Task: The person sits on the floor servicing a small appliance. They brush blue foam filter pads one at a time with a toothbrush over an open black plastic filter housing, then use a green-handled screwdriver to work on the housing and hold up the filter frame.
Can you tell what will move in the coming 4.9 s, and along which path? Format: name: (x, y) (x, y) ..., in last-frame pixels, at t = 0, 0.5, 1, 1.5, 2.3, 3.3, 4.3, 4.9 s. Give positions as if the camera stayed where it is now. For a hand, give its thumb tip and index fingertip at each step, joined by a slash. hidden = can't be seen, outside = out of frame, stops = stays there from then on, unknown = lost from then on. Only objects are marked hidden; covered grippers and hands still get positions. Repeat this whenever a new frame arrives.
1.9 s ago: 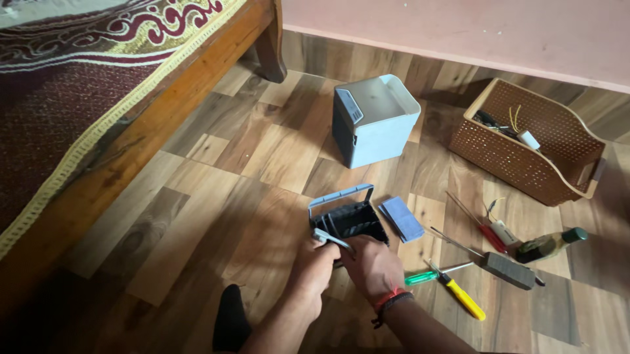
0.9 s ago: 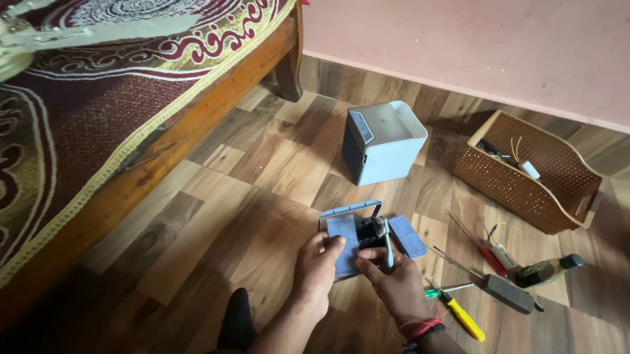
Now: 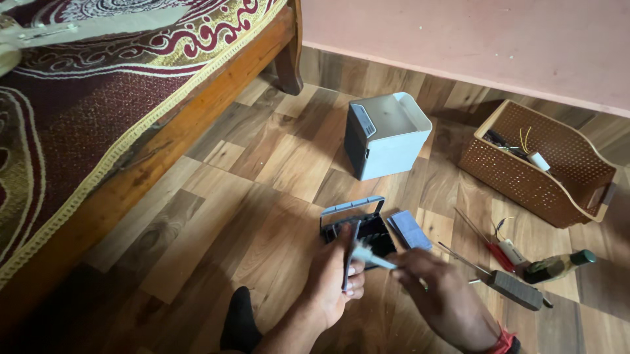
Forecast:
light blue toothbrush: (390, 265) (386, 286) (413, 266) (424, 245) (418, 257) (395, 271) (379, 306) (378, 302)
blue foam filter pad: (350, 256) (355, 261) (361, 269) (368, 269) (370, 272) (351, 281) (345, 274) (342, 272)
left hand: (344, 225)/(352, 253) (348, 233)/(356, 261) (359, 238)/(363, 264) (377, 252)/(382, 250) (361, 239)/(388, 261) (353, 237)/(360, 261) (334, 235)/(347, 258) (332, 234)/(344, 253)
right hand: (397, 280)/(390, 265) (395, 295)/(384, 274) (417, 275)/(409, 260) (432, 255)/(432, 246) (423, 265)/(415, 251) (401, 284)/(397, 266) (384, 313)/(374, 296) (382, 311)/(375, 293)

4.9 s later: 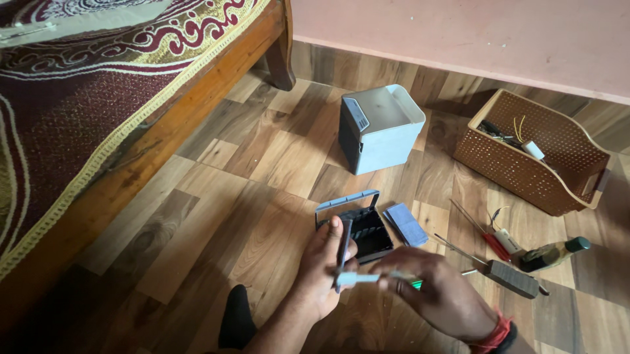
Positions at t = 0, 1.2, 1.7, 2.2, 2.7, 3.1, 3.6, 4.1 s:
light blue toothbrush: (378, 278) (408, 247) (407, 242) (396, 267) (404, 246) (397, 254) (398, 253) (407, 231)
blue foam filter pad: (343, 253) (352, 238) (355, 234) (360, 233) (361, 239) (365, 245) (359, 245) (360, 242)
left hand: (331, 217)/(344, 235) (349, 236)/(347, 220) (347, 233)/(353, 225) (354, 243)/(355, 228) (357, 251)/(356, 230) (355, 248)/(356, 236) (352, 241)/(358, 226) (361, 252)/(364, 237)
right hand: (382, 286)/(374, 271) (409, 256)/(407, 245) (415, 253)/(417, 241) (408, 267)/(403, 254) (406, 258)/(408, 245) (402, 258)/(404, 246) (400, 260)/(399, 245) (410, 247)/(411, 233)

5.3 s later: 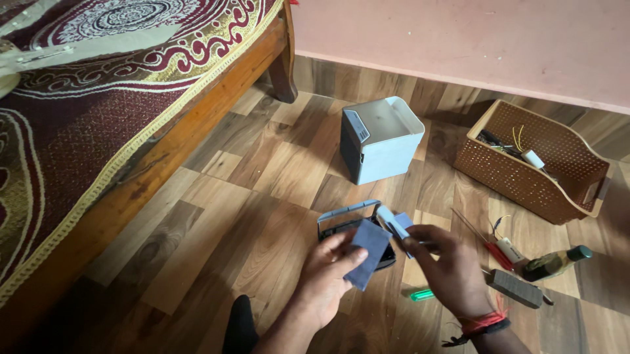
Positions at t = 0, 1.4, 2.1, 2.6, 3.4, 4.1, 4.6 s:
light blue toothbrush: (403, 235) (396, 247) (382, 259) (385, 241) (380, 256) (380, 254) (390, 263)
blue foam filter pad: (365, 254) (358, 244) (348, 234) (355, 239) (354, 248) (356, 248) (350, 244)
left hand: (363, 251)/(364, 235) (353, 251)/(360, 235) (344, 242)/(347, 227) (357, 246)/(361, 236) (347, 249)/(350, 238) (348, 248)/(352, 235) (343, 246)/(348, 233)
right hand: (408, 243)/(411, 233) (399, 258)/(399, 250) (389, 263)/(391, 251) (383, 255)/(385, 245) (387, 264)/(388, 252) (382, 262)/(383, 250) (378, 269)/(388, 259)

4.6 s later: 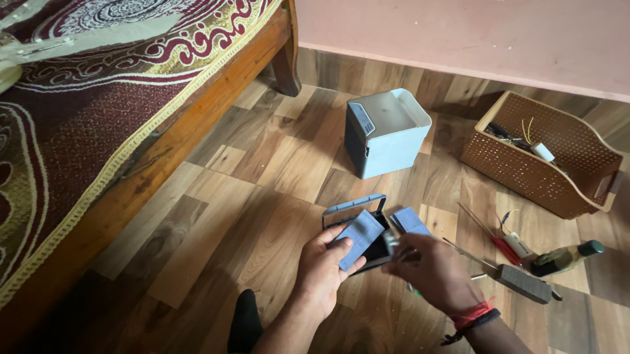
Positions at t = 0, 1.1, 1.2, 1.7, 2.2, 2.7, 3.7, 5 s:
light blue toothbrush: (397, 258) (395, 252) (385, 258) (404, 238) (388, 243) (390, 242) (389, 247) (377, 257)
blue foam filter pad: (356, 239) (359, 242) (358, 241) (350, 234) (339, 231) (339, 236) (330, 235) (329, 237)
left hand: (349, 241)/(354, 227) (352, 244)/(357, 231) (350, 242)/(354, 228) (342, 236)/(345, 227) (337, 229)/(340, 231) (334, 232)/(335, 241) (327, 234)/(328, 234) (320, 231)/(324, 223)
right hand: (385, 264)/(395, 254) (385, 262)/(389, 252) (385, 261)/(386, 249) (397, 240)/(397, 233) (383, 253)/(382, 237) (389, 253)/(388, 240) (382, 258)/(382, 243) (373, 269)/(376, 255)

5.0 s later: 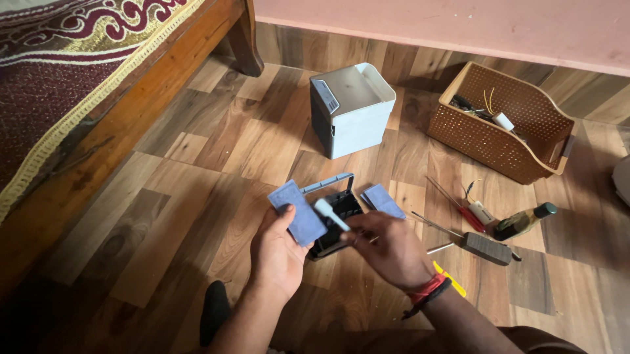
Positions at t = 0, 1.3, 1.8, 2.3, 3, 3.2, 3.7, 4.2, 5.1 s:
light blue toothbrush: (346, 228) (344, 228) (350, 215) (356, 208) (348, 218) (361, 198) (382, 189) (413, 193) (337, 211)
blue foam filter pad: (297, 213) (308, 228) (310, 217) (307, 213) (308, 217) (323, 222) (362, 187) (388, 200) (388, 200)
left hand: (288, 208)/(292, 200) (303, 208)/(311, 201) (312, 208)/(311, 204) (309, 211)/(307, 210) (312, 214)/(307, 202) (323, 216)/(317, 205) (305, 210)/(303, 203) (297, 213)/(294, 209) (307, 237)/(307, 224)
right hand: (343, 240)/(345, 226) (345, 235)/(345, 224) (347, 225)/(349, 214) (353, 219)/(355, 206) (349, 223)/(348, 211) (359, 207)/(355, 208) (371, 200)/(371, 203) (405, 199)/(409, 197) (326, 220)/(331, 211)

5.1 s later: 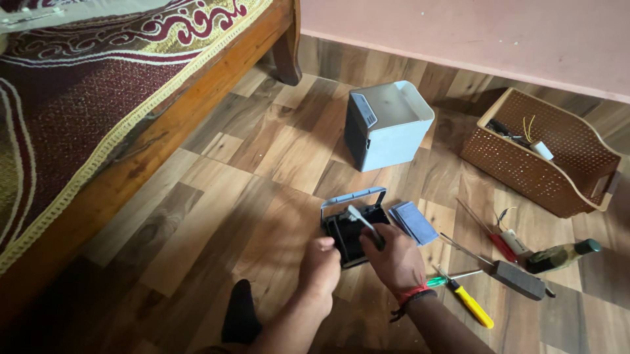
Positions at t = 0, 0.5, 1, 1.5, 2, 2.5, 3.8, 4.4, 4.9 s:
light blue toothbrush: (372, 229) (351, 242) (363, 234) (370, 237) (413, 228) (444, 289) (422, 266) (427, 249) (416, 262)
blue foam filter pad: (340, 235) (340, 235) (348, 237) (352, 242) (373, 229) (376, 279) (371, 244) (367, 230) (351, 236)
black plastic filter housing with blue frame: (357, 231) (360, 224) (365, 222) (367, 225) (327, 214) (313, 213) stops
left hand: (335, 252)/(336, 238) (346, 256)/(349, 246) (351, 262)/(360, 248) (356, 269)/(365, 248) (333, 255)/(337, 244) (388, 285)/(391, 270) (374, 260)/(372, 242) (371, 246)/(365, 237) (358, 249)/(366, 229)
right hand: (361, 237)/(366, 229) (345, 249)/(353, 250) (357, 243)/(368, 248) (360, 244)/(372, 245) (393, 233)/(396, 235) (422, 300)/(413, 304) (422, 274)/(413, 259) (429, 258)/(428, 240) (420, 272)/(416, 252)

